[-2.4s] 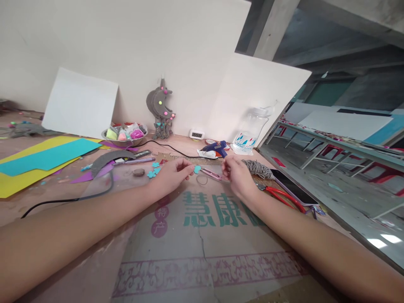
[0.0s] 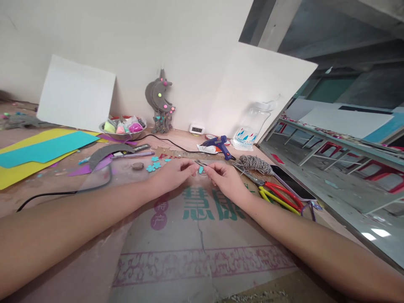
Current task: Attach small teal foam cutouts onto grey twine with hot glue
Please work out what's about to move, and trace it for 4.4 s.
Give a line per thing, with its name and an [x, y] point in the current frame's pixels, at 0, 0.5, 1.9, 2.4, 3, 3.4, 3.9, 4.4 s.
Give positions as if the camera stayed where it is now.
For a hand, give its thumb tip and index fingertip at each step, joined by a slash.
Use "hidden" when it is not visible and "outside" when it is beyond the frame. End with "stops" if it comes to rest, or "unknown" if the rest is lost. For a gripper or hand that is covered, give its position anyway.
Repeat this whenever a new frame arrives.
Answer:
left hand: [198, 166]/[197, 175] [199, 173]/[196, 179] [199, 174]/[192, 180] [192, 158]/[191, 165] [199, 172]/[196, 178] [199, 169]/[196, 175] [196, 163]/[192, 176] [196, 164]/[194, 169]

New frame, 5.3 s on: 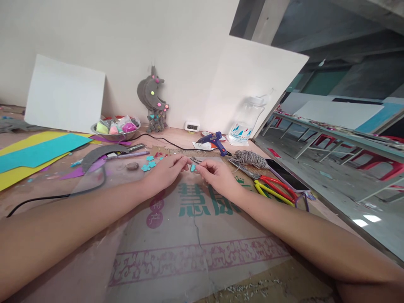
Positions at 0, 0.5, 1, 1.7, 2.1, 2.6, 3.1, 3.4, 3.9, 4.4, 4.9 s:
teal foam cutout on grey twine: [193, 167] [194, 166] [194, 166] [194, 167] [196, 165] [195, 167] [193, 168] [193, 167] [193, 166] [191, 164] [188, 160]
pink thread snips: [197, 161] [197, 161] [197, 161] [197, 161] [197, 161] [197, 161] [197, 161] [197, 161] [202, 161] [231, 134] [199, 168]
left hand: [187, 158]/[190, 168] [192, 167]/[192, 173] [195, 170]/[191, 174] [194, 170]/[190, 177] [186, 154]/[188, 161] [192, 163]/[189, 170] [193, 165]/[190, 173] [193, 163]/[189, 172] [194, 163]/[191, 169] [192, 160]/[188, 169] [189, 156]/[184, 166]
right hand: [196, 167]/[200, 175] [198, 166]/[201, 174] [197, 166]/[200, 174] [197, 166]/[200, 173] [199, 163]/[202, 170] [198, 164]/[201, 172] [207, 153]/[203, 156] [209, 156]/[206, 154] [206, 164]/[205, 164] [229, 138]/[225, 137] [204, 172]/[202, 165]

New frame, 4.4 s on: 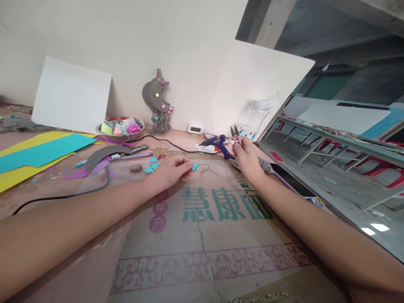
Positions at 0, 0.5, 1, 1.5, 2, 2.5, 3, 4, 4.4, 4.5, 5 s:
pink thread snips: [237, 138] [205, 172] [204, 167] [204, 167] [204, 167] [207, 163] [206, 164] [208, 162] [213, 172] [213, 172] [211, 169]
right hand: [234, 141]/[229, 140] [208, 176]/[206, 168] [205, 174]/[204, 166] [205, 173]/[205, 165] [205, 173]/[204, 167] [209, 168]/[208, 162] [208, 169]/[207, 163] [210, 167]/[209, 163] [202, 170]/[202, 177] [199, 172]/[199, 178] [203, 168]/[204, 175]

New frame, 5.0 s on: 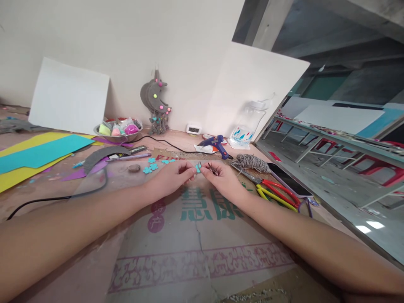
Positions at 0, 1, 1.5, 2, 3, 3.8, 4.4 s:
pink thread snips: [208, 169] [214, 158] [219, 160] [219, 160] hidden hidden hidden
left hand: [197, 170]/[192, 178] [196, 165]/[191, 173] [197, 165]/[189, 176] [195, 166]/[191, 175] [198, 173]/[200, 177] [197, 171]/[196, 177] [195, 163]/[194, 170]
right hand: [200, 168]/[202, 175] [218, 152]/[213, 152] unknown

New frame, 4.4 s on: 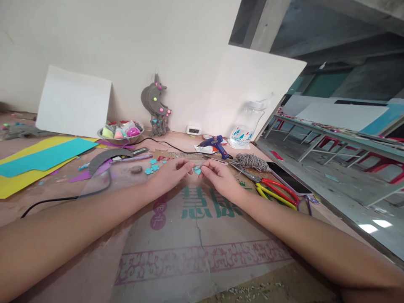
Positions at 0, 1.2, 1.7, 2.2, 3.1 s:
left hand: [194, 163]/[194, 170] [193, 166]/[193, 170] [195, 171]/[195, 176] [197, 170]/[196, 172] [182, 153]/[183, 165]

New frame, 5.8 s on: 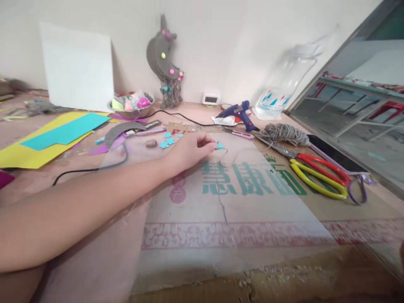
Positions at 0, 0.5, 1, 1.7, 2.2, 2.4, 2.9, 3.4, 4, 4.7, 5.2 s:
teal foam cutout on grey twine: [220, 146] [220, 144] [217, 142] [217, 141] [215, 138] [214, 136] [215, 136] [210, 131] stops
blue hot glue gun: [236, 111] [236, 111] [236, 111] [237, 113] [273, 88] [258, 118] [247, 133] [252, 133] [245, 138] stops
left hand: [215, 145]/[214, 148] [216, 144]/[215, 148] [216, 142]/[210, 147] [215, 140]/[211, 146] [212, 136]/[209, 143] [212, 135]/[209, 141] [215, 135]/[209, 141] [206, 131]/[204, 137] stops

